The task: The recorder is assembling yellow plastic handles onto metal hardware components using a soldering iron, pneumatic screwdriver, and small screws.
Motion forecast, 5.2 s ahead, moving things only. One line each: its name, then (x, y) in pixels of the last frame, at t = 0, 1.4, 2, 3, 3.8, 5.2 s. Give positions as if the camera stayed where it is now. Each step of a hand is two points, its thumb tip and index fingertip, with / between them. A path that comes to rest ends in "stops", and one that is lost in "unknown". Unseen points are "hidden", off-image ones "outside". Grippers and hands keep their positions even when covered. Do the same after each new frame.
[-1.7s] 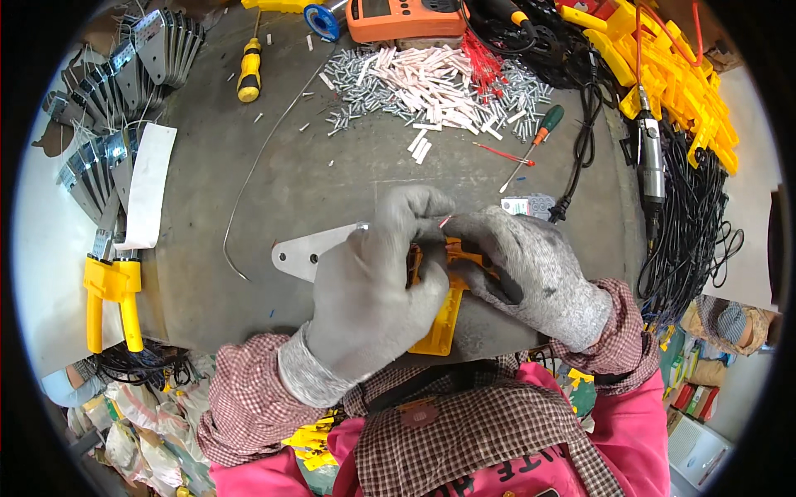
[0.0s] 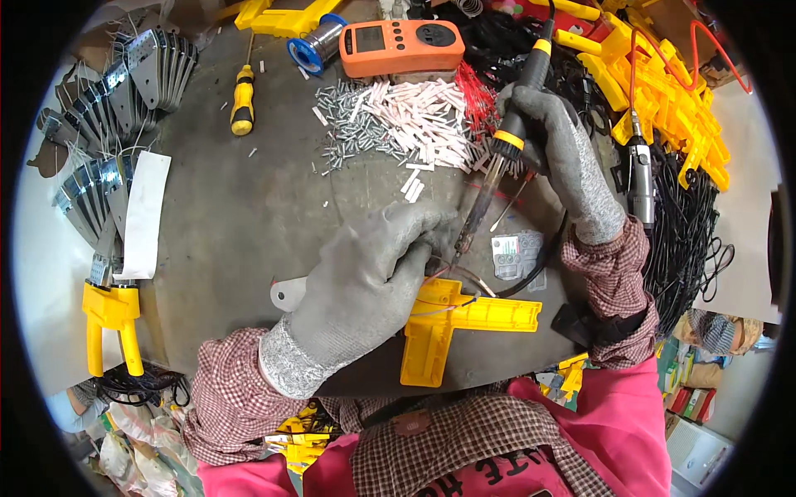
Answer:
yellow open handle shell: (445, 318) (456, 321) (447, 322) (447, 313) (449, 317) (434, 263)
tapered metal heating plate: (291, 294) (291, 294) (291, 294) (291, 294) (291, 294) (310, 286)
black power cord: (545, 258) (542, 262) (558, 246) (594, 174) (599, 175) (595, 165)
black and yellow soldering iron: (511, 137) (507, 156) (502, 47) (489, 34) stops
green-handled screwdriver: (522, 186) (522, 186) (522, 186) (522, 186) (522, 186) (524, 281)
left hand: (417, 247)/(437, 218) (430, 301)/(456, 243) (488, 295)/(487, 260) (422, 305)/(437, 274) (430, 309)/(447, 305) (437, 325)/(429, 285)
right hand: (521, 94)/(501, 110) (510, 101)/(491, 116) (502, 44)/(487, 10) (491, 297)/(481, 285) (466, 278)/(480, 245) (482, 304)/(493, 273)

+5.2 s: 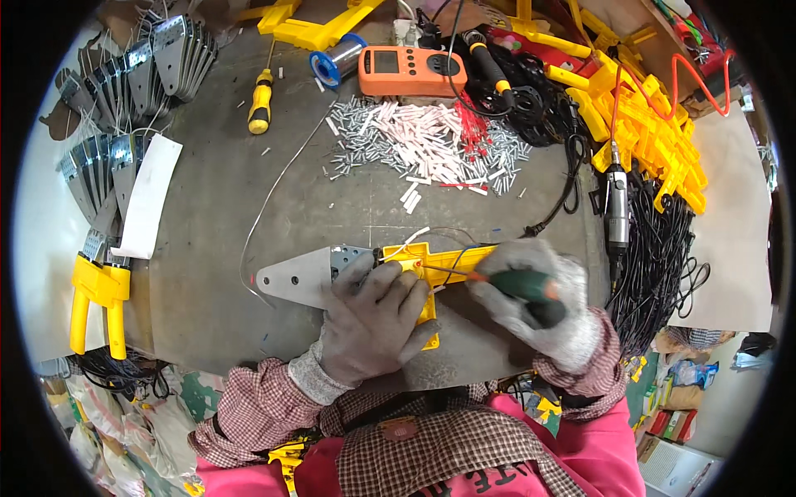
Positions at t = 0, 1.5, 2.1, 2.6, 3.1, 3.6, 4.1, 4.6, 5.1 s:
yellow open handle shell: (423, 271) (424, 277) (416, 269) (409, 267) (418, 264) (399, 262) (398, 269) (424, 268) (427, 264)
tapered metal heating plate: (311, 277) (292, 279) (318, 276) (314, 277) (328, 277) (341, 270) (316, 286) (328, 288) (328, 288)
black power cord: (571, 180) (598, 201) (591, 201) (574, 198) (577, 207) (599, 199) (582, 201) stops
green-handled screwdriver: (507, 282) (519, 149) stops
yellow handle cover: hidden hidden hidden hidden hidden hidden (622, 91) (729, 160) (511, 249)
left hand: (424, 327)/(418, 288) (409, 291)/(420, 280) (414, 307)/(423, 285) (421, 303)/(425, 280) (432, 350)/(422, 295) (427, 349)/(422, 283) (428, 358)/(413, 295) (439, 362)/(414, 292) (445, 356)/(420, 291)
right hand: (470, 298)/(481, 270) (522, 279)/(512, 252) (468, 295)/(445, 269) (439, 278)/(421, 253) (454, 290)/(407, 263) (464, 286)/(443, 260) (631, 111)/(632, 93) (707, 188)/(713, 188) (514, 268)/(515, 235)

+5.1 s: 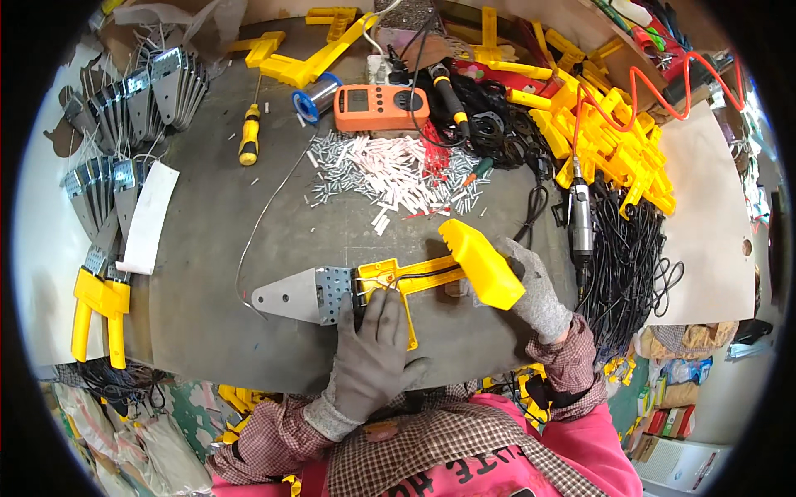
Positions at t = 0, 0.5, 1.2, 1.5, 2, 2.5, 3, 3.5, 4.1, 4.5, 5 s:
yellow handle cover: (480, 263) (542, 266) (399, 285) (411, 298) (396, 293) (396, 293) (392, 284) (392, 290) (391, 296) (389, 307) (394, 336)
left hand: (422, 363)/(396, 304) (427, 362)/(397, 302) (390, 371)/(403, 329) (428, 364)/(418, 277) (341, 197)/(329, 186) (347, 213)/(340, 202) (377, 366)/(392, 349) (257, 178)/(257, 179) (428, 244)/(417, 238) (454, 266)/(454, 251) (443, 289)/(450, 260)
right hand: (483, 281)/(482, 251) (489, 248)/(488, 235) (419, 294)/(424, 258) (427, 249)/(430, 238) (351, 180)/(338, 167) (350, 171)/(353, 157) (429, 351)/(426, 336) (371, 200)/(355, 187) (389, 142)/(385, 131) (465, 289)/(468, 278) (461, 288)/(464, 279)

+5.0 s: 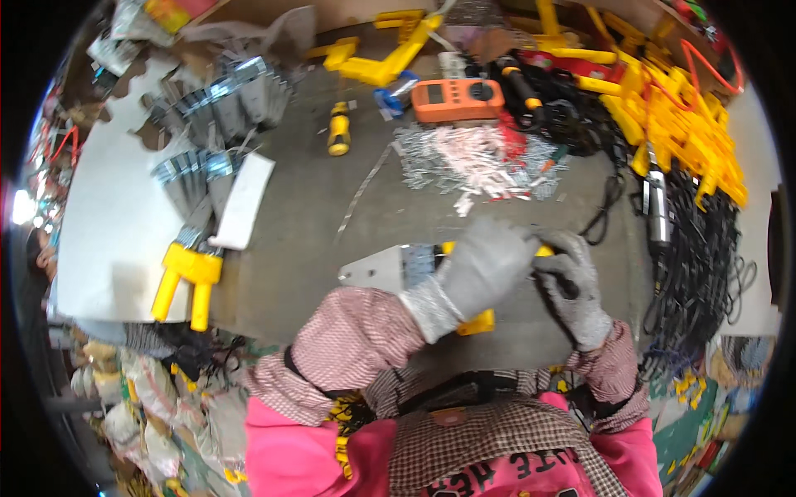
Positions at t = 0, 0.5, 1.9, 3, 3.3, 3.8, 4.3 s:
tapered metal heating plate: (391, 268) (391, 268) (391, 268) (391, 268) (391, 268) (391, 268) (361, 268)
yellow handle cover: (473, 316) (483, 272) (470, 277) (469, 277) (469, 277) (472, 277) (476, 273)
left hand: (522, 272)/(530, 245) (332, 313)/(318, 293) (458, 187)/(463, 181) (455, 216)/(455, 212) (462, 201)/(459, 201) (454, 241)/(460, 236) (477, 278)/(490, 228)
right hand: (539, 272)/(542, 262) (547, 267)/(546, 252) (537, 249)/(540, 242) (536, 247)/(541, 241) (532, 249)/(536, 242) (530, 249)/(534, 240) (643, 229)/(665, 201)

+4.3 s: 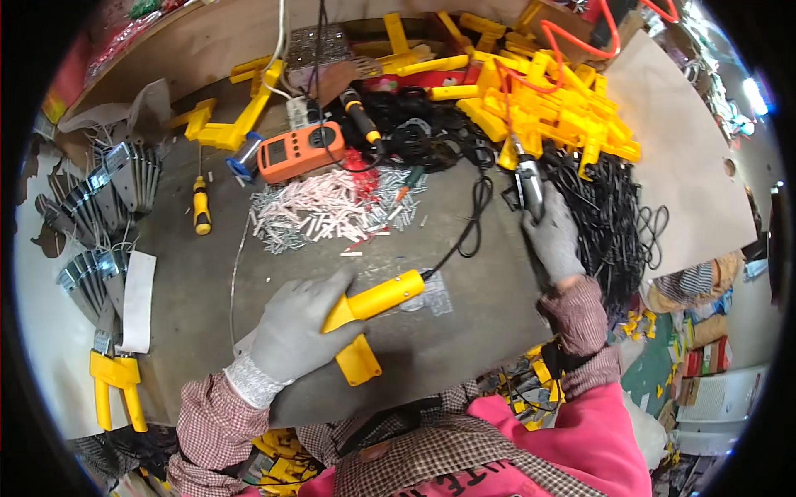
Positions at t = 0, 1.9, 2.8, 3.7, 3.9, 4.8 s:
tapered metal heating plate: (246, 345) (288, 333) (308, 321) (268, 340) (280, 349) (339, 374)
yellow handle cover: (356, 318) (407, 289) (419, 285) (357, 320) (362, 332) hidden
silver pneumatic screwdriver: (531, 191) (441, 257) (384, 404) (293, 289) (284, 278) (544, 234)
left hand: (355, 325)/(354, 274) (420, 299)/(398, 273) (414, 302)/(393, 292) (347, 323)/(348, 284) (353, 328)/(350, 290) (412, 315)/(392, 291)
right hand: (526, 216)/(544, 182) (453, 347)/(419, 302) (367, 437)/(363, 407) (338, 358)/(311, 244) (297, 317)/(290, 268) (496, 163)/(483, 151)

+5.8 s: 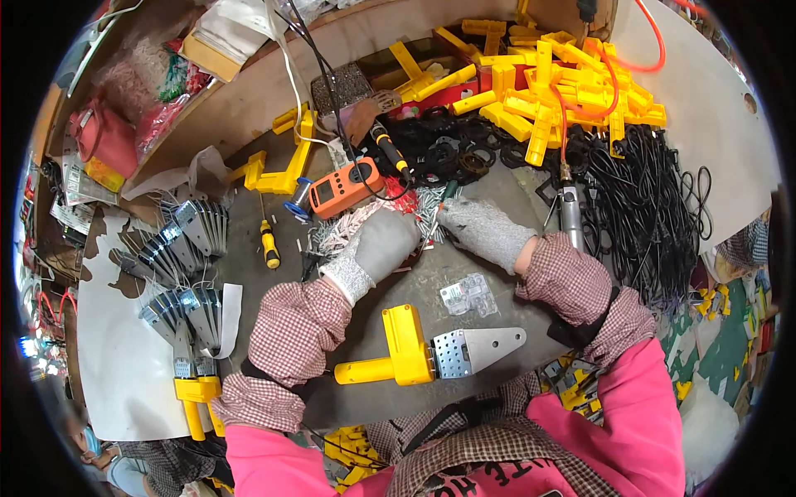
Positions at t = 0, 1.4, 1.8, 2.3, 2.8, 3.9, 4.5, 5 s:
yellow open handle shell: (405, 355) (386, 365) (405, 364) (408, 356) (408, 335) (407, 351) (399, 338) (407, 344)
tapered metal heating plate: (475, 349) (465, 326) (458, 330) (458, 321) (450, 301) (441, 312) (441, 316) (446, 324)
silver pneumatic screwdriver: (571, 219) (571, 219) (571, 219) (571, 219) (546, 238) (496, 267) (501, 252) (491, 257)
left hand: (401, 237)/(398, 233) (422, 334)/(428, 334) (426, 368)/(421, 330) (424, 357)/(417, 329) (418, 334)/(402, 309) (419, 341)/(406, 312) (414, 328)/(406, 314) (405, 325)/(404, 313)
right hand: (452, 228)/(444, 222) (447, 370)/(435, 356) (439, 360)/(431, 350) (457, 361)/(440, 335) (551, 237)/(533, 217) (507, 255)/(492, 245) (506, 238)/(496, 219) (485, 261)/(495, 221)

